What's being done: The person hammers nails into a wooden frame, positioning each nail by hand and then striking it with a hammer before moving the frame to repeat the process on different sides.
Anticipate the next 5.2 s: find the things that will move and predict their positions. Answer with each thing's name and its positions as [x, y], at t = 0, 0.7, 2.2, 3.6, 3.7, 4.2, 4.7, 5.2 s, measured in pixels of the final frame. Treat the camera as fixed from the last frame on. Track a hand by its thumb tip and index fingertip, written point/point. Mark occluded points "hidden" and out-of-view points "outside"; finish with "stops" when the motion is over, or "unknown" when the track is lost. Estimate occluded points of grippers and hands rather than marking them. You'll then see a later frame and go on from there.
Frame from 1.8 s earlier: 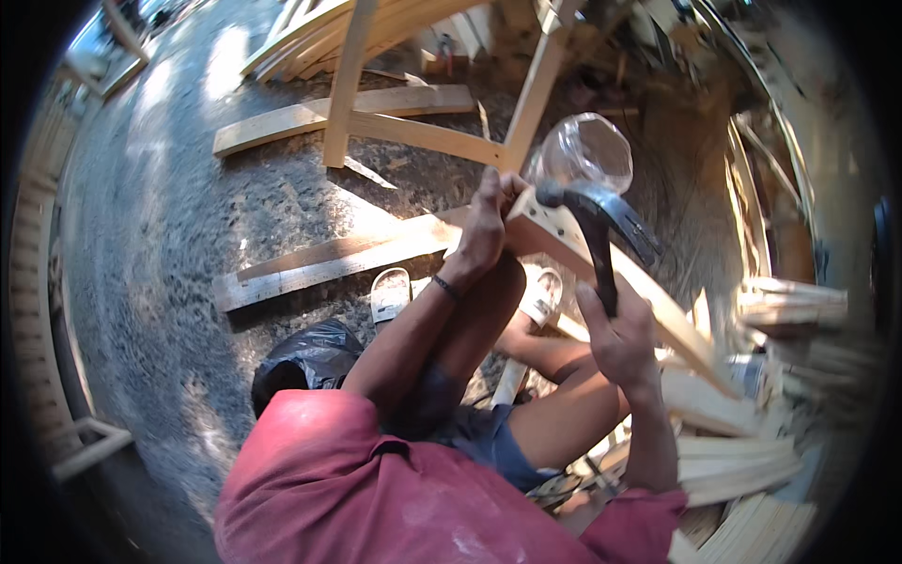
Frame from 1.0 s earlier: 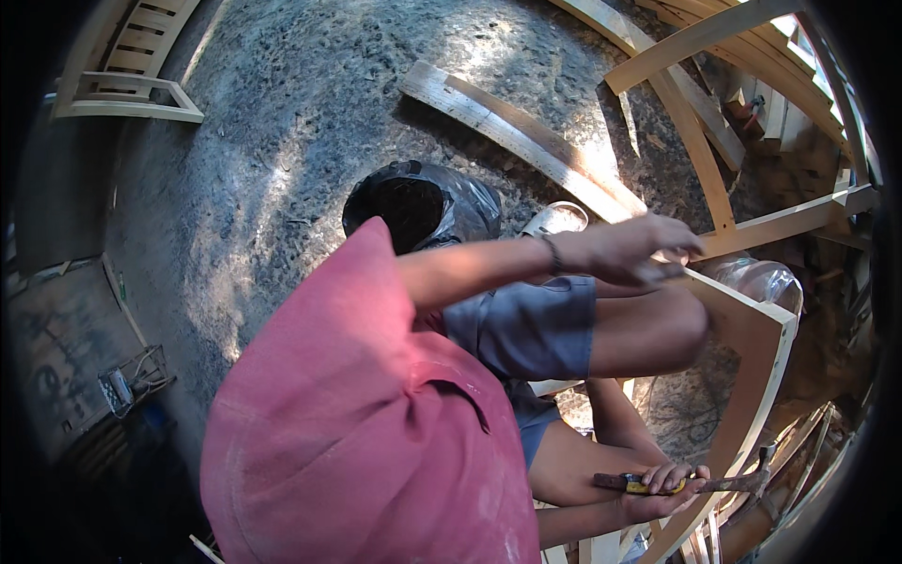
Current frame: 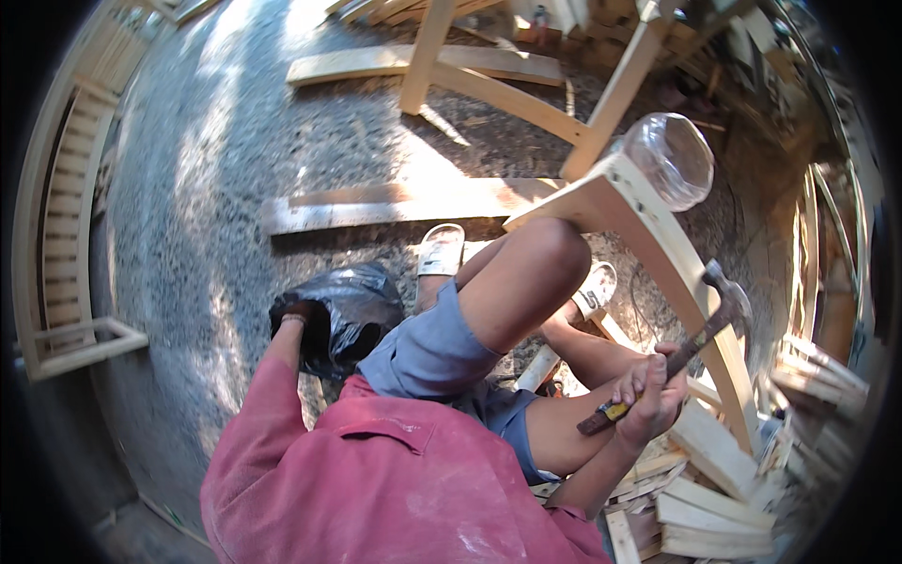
claw hammer: [686, 352] [683, 346] [678, 340] [744, 304] [683, 275] [687, 273] [685, 317] [680, 357]
long metal nail: hidden hidden [607, 198] [608, 205] [613, 198] [613, 197] [612, 200] [587, 186]
left hand: [313, 297]/[300, 296] [292, 304]/[285, 295] [582, 205]/[587, 188] [559, 204]/[567, 194] [569, 191]/[577, 179] [564, 188]/[573, 179] [560, 195]/[557, 189] [543, 186]/[541, 178]
right hand: [664, 356]/[659, 349] [643, 360]/[643, 352] [639, 354]/[638, 346] [744, 364]/[759, 305] [679, 336]/[685, 313] [678, 327]/[669, 321] unknown

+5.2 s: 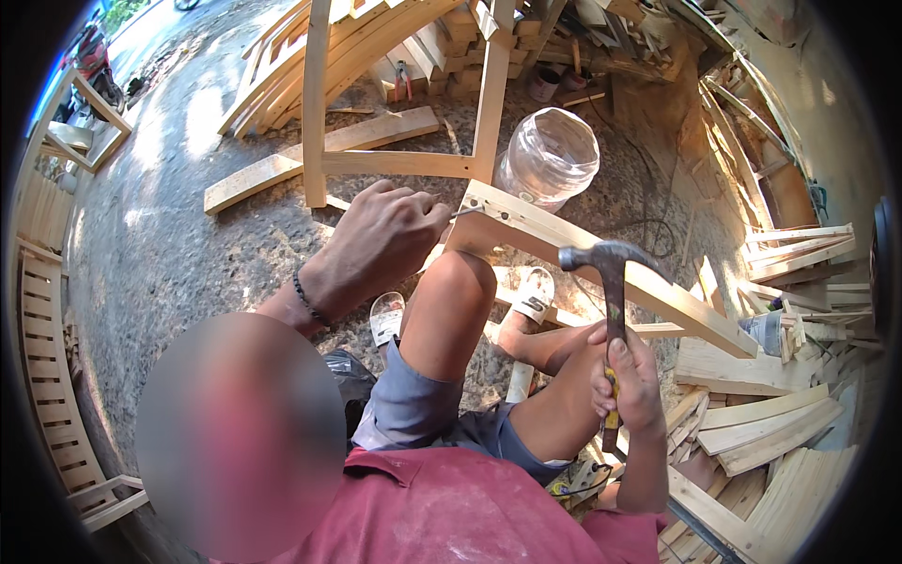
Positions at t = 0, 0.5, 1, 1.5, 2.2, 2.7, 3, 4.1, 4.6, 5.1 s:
claw hammer: [615, 310] [603, 332] [594, 329] [583, 316] [549, 231] [537, 226] [614, 146] [595, 176] [578, 199] [772, 261]
left hand: [431, 228]/[426, 223] [423, 213]/[438, 193] [437, 212]/[443, 194] [434, 209]/[441, 197] [428, 206]/[451, 193] [433, 201]/[452, 190] [435, 199]/[438, 193] [430, 197]/[445, 190] stops
right hand: [619, 335]/[593, 339] [601, 359]/[582, 357] [593, 359]/[573, 355] [580, 349]/[567, 340] [558, 278]/[552, 265] [553, 272]/[547, 256] [634, 230]/[611, 209] [612, 248]/[604, 248] [611, 258]/[601, 239] [813, 188]/[746, 147]

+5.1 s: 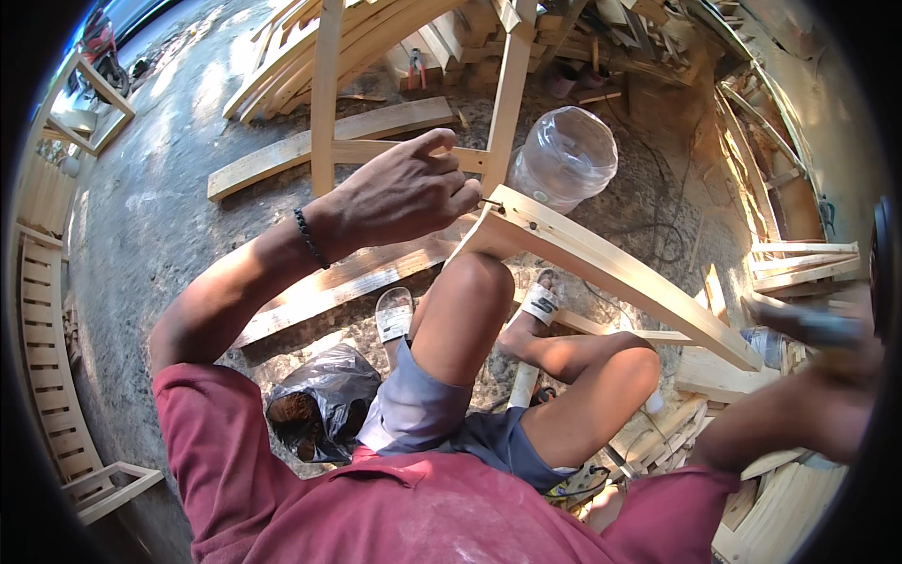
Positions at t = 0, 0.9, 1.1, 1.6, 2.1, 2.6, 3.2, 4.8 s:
claw hammer: [810, 326] [624, 294] [608, 304] [609, 306] [606, 310] [606, 308] [588, 254] [637, 203]
wooden frame with thick beam: [620, 271] [635, 281] [631, 281] [620, 274] stops
long metal nail: [489, 202] [488, 237] [489, 247] [478, 210] [484, 211] [487, 208] stops
left hand: [451, 196]/[465, 189] [464, 242]/[474, 227] [463, 249]/[469, 237] [454, 227]/[464, 207] [469, 225]/[468, 208] [467, 218]/[471, 205] [456, 215]/[474, 204] [462, 211]/[470, 204]
right hand: [858, 265]/[803, 205] [627, 317]/[595, 326] [604, 325]/[580, 332] [600, 327]/[576, 334] [598, 330]/[574, 338] [598, 336]/[578, 340] [588, 294]/[577, 298] [620, 264]/[615, 278]

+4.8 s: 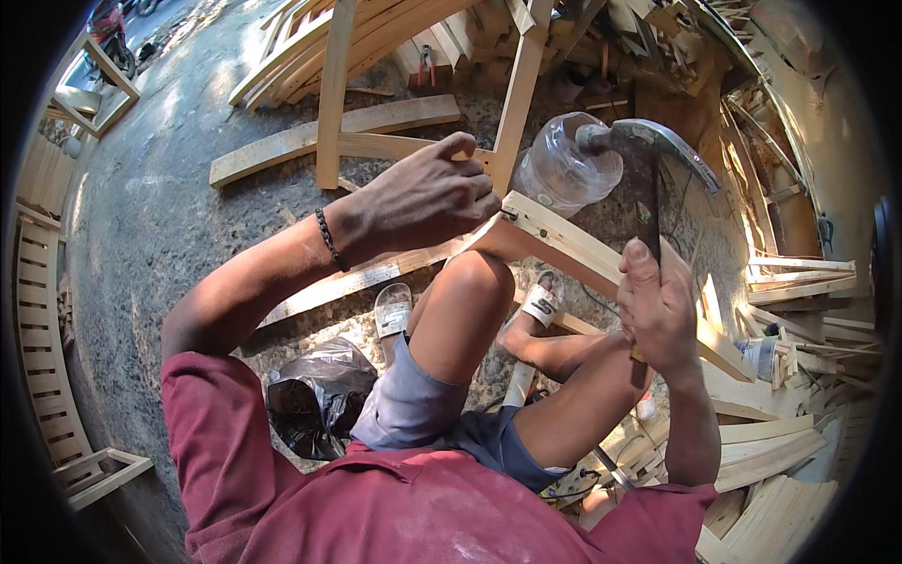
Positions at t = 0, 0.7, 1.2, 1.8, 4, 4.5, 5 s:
claw hammer: [647, 211] [667, 237] [681, 256] [612, 330] [807, 326] [723, 264] [620, 335]
long metal nail: [505, 211] [505, 212] [504, 212] [500, 214] [502, 212] [503, 207] [502, 263]
left hand: [474, 209]/[482, 203] [470, 208]/[480, 201] [468, 215]/[477, 207] [468, 215]/[477, 208] [463, 209]/[454, 210] [465, 211]/[457, 203] [466, 262]/[492, 243]

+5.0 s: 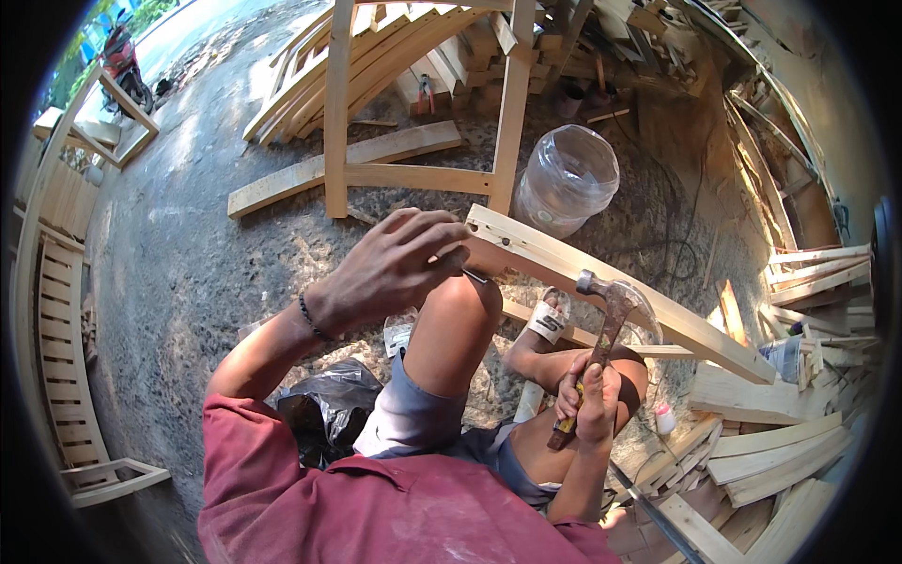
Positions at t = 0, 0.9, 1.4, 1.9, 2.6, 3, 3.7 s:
claw hammer: [606, 343] [605, 298] [557, 282] [703, 373] [576, 274] [783, 357] hidden
long metal nail: [474, 275] [497, 232] [494, 235] [500, 234] [501, 234] [501, 233] hidden
left hand: [440, 276]/[461, 256] [476, 230]/[480, 222] [477, 235]/[480, 226] [478, 232]/[479, 226] [478, 228]/[474, 224] [479, 226]/[476, 223] [472, 272]/[489, 261]
right hand: [596, 364]/[574, 371] [592, 340]/[579, 342] [565, 327]/[568, 327] [795, 331]/[776, 287] [581, 312]/[589, 308] [857, 360]/[861, 312] [598, 442]/[600, 443]

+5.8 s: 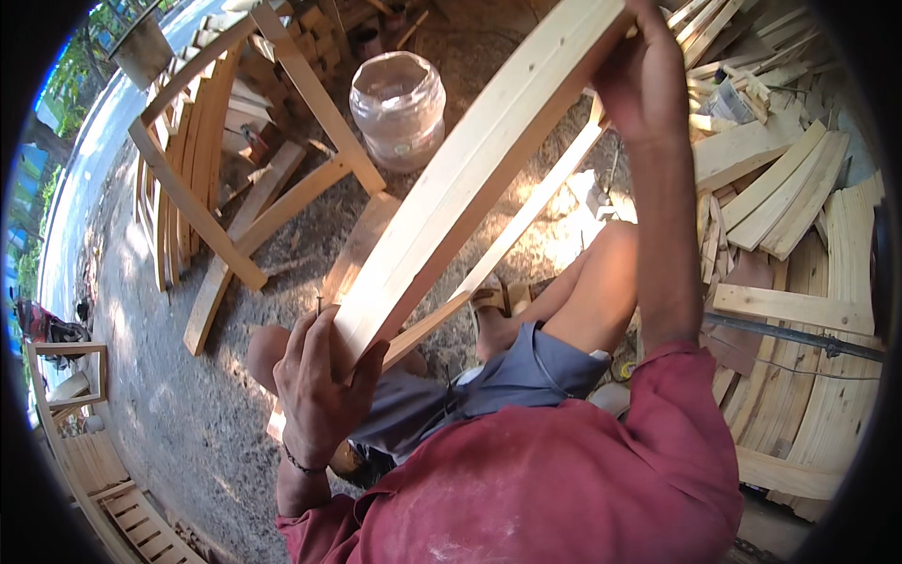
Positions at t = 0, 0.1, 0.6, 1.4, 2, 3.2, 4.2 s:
wooden frame with thick beam: [472, 176] [457, 182] [410, 166] [244, 153] [561, 112] [374, 177] [369, 137]
long metal nail: [318, 306] [297, 334] [275, 168] [131, 108] [522, 297] [251, 178] [291, 127]
left hand: [375, 349]/[331, 310] [357, 381]/[307, 338] [299, 303]/[256, 202] [292, 222]/[244, 127] [541, 370]/[532, 284] [325, 276]/[260, 194] [337, 197]/[298, 147]
right hand: outside outside outside outside outside [404, 181]/[421, 190] [355, 137]/[347, 126]

